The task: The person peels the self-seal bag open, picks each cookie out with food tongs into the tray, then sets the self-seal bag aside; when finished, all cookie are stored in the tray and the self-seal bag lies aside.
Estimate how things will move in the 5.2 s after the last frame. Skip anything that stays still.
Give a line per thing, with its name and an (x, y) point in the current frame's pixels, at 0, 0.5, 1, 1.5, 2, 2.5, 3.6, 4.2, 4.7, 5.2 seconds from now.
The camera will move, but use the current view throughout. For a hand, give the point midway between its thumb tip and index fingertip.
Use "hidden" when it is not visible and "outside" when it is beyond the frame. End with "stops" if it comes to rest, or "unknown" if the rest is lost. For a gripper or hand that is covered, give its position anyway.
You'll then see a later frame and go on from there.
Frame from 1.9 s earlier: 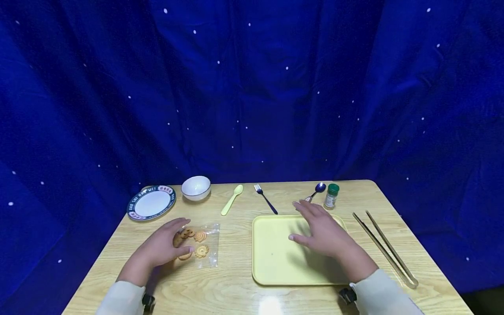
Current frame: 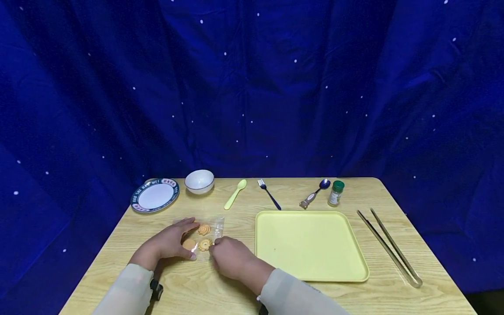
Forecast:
right hand: (221, 253) (224, 249) (231, 250) (224, 247) (221, 241) (227, 241) (231, 239) (224, 230) (231, 227) (236, 228)

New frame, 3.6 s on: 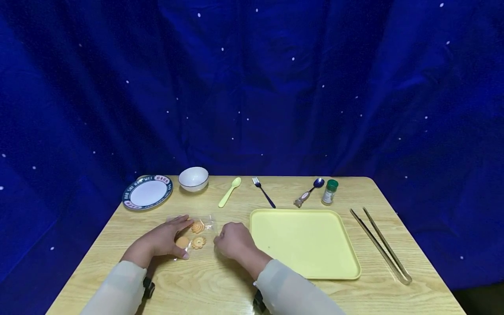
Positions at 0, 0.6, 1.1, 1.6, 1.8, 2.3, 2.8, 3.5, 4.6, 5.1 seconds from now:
right hand: (225, 237) (218, 228) (226, 225) (230, 226) (232, 227) (224, 226) (223, 237) (227, 241) (226, 241) (224, 237)

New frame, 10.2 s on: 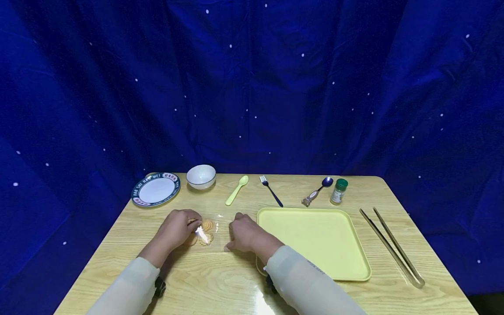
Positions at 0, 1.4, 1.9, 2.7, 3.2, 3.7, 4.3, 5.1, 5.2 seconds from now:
metal food tongs: (394, 249) hidden (391, 246) (382, 236) (299, 236) (261, 231) (249, 229) (259, 230) (266, 231)
orange swirl cookie: (207, 225) (207, 225) (207, 225) (207, 225) (207, 225) (207, 225) (209, 225) (218, 228) (224, 227)
right hand: (234, 241) (349, 218) (393, 243) (380, 240) (303, 238) (267, 233) (253, 230) (261, 231) (268, 231)

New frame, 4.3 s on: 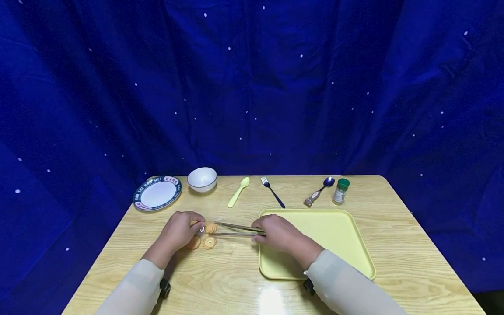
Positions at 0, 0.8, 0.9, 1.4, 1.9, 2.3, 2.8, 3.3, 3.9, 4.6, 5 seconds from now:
metal food tongs: (251, 231) (261, 232) (268, 232) (314, 230) (316, 230) (317, 231) (294, 232) (260, 239) (253, 240) (278, 233) (315, 230)
orange swirl cookie: (211, 227) (220, 230) (226, 229) (271, 219) (274, 221) stops
pale flower-shaped cookie: (209, 242) (209, 242) (209, 242) (209, 242) (209, 242) (209, 242) (209, 242) (209, 242) (210, 242) (234, 231) (268, 221)
right hand: (256, 231) (263, 232) (271, 232) (314, 228) (316, 229) (317, 230) (296, 231) (264, 237) (256, 238) (282, 232) (316, 229)

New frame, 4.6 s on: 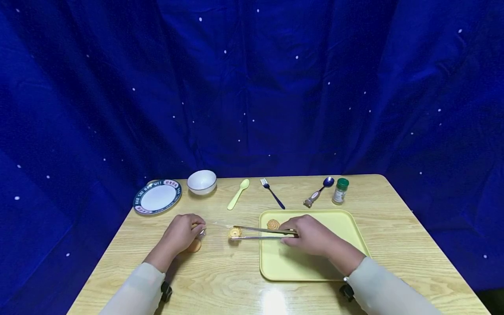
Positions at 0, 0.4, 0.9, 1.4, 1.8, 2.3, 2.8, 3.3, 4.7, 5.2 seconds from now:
metal food tongs: (278, 234) (314, 231) (342, 232) (343, 235) (345, 235) (314, 236) (268, 236) (244, 231) stops
pale flower-shaped cookie: (234, 233) (268, 222) (295, 220) (297, 224) stops
right hand: (281, 233) (316, 230) (341, 231) (343, 233) (345, 234) (315, 234) (270, 234) (246, 229) stops

